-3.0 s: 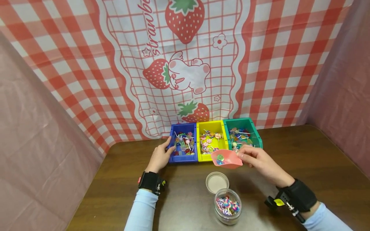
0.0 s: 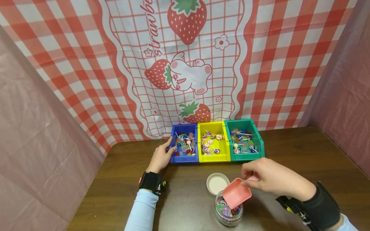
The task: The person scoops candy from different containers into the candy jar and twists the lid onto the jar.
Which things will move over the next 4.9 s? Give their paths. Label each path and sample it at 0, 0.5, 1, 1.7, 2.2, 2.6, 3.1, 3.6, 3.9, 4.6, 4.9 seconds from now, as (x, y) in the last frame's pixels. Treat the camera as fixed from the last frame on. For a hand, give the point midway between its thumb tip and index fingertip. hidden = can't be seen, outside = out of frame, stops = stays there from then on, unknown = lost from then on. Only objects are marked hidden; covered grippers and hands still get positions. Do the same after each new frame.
pink plastic scoop: (237, 193) (224, 169) (197, 137) hidden hidden hidden (187, 147) (187, 147) (186, 147) (183, 151) (183, 147)
right hand: (246, 182) (237, 166) (208, 135) (191, 134) (187, 140) (188, 140) (191, 140) (193, 143) (192, 144) stops

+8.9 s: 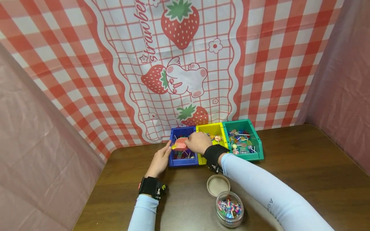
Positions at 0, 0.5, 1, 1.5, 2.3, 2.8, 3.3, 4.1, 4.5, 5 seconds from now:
pink plastic scoop: (181, 144) (181, 143) (181, 141) (182, 140) (190, 145) (217, 154) (229, 167) (236, 192) stops
yellow candies: (174, 147) (173, 145) (174, 141) (186, 141) (197, 146) (223, 154) (235, 166) (240, 186) (229, 200) (224, 209)
right hand: (192, 143) (194, 142) (196, 141) (196, 140) (206, 144) (235, 151) (244, 162) (245, 181) stops

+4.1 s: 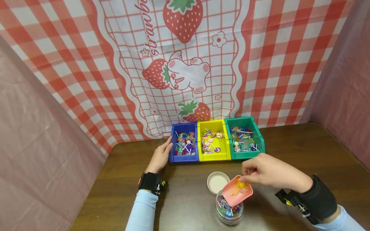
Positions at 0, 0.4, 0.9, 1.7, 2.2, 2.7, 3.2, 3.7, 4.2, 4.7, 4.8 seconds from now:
pink plastic scoop: (237, 191) (237, 191) (237, 191) (238, 194) (238, 187) (230, 179) (211, 147) (189, 142) (187, 144) stops
yellow candies: (241, 185) (229, 199) (225, 207) stops
right hand: (246, 180) (246, 181) (246, 182) (246, 187) (247, 181) (241, 173) (222, 145) (195, 139) (188, 140) (191, 142) (191, 143)

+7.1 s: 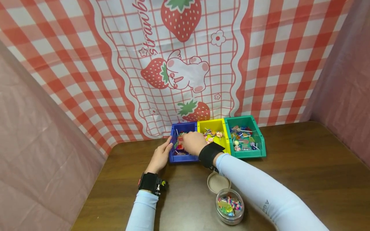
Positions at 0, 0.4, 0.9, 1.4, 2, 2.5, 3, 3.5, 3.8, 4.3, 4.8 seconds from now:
pink plastic scoop: (180, 144) (180, 146) (180, 145) (181, 145) (182, 141) (183, 139) (183, 140) (183, 137) (183, 137) (184, 135) (190, 134)
red and magenta candies: hidden hidden (179, 147) (179, 147) (180, 143) (181, 141) (180, 141) (180, 138) (180, 138) (181, 135) (193, 136)
right hand: (187, 141) (188, 143) (188, 143) (190, 143) (192, 139) (193, 138) (193, 138) (194, 136) (194, 136) (197, 135) (205, 136)

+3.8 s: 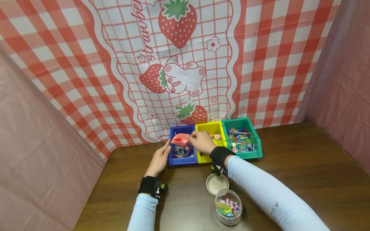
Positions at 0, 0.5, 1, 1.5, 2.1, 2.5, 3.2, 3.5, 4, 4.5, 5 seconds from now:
pink plastic scoop: (181, 139) (183, 137) (188, 136) (205, 149) (234, 180) (237, 184) (237, 189) (236, 189) (235, 183) (202, 158) (188, 137)
red and magenta candies: (178, 141) (180, 138) (191, 138) (209, 152) (236, 179) (239, 182) (230, 198) (224, 204) stops
right hand: (192, 138) (195, 138) (202, 138) (221, 150) (244, 166) (245, 171) (243, 177) (242, 177) (242, 171) (215, 151) (196, 135)

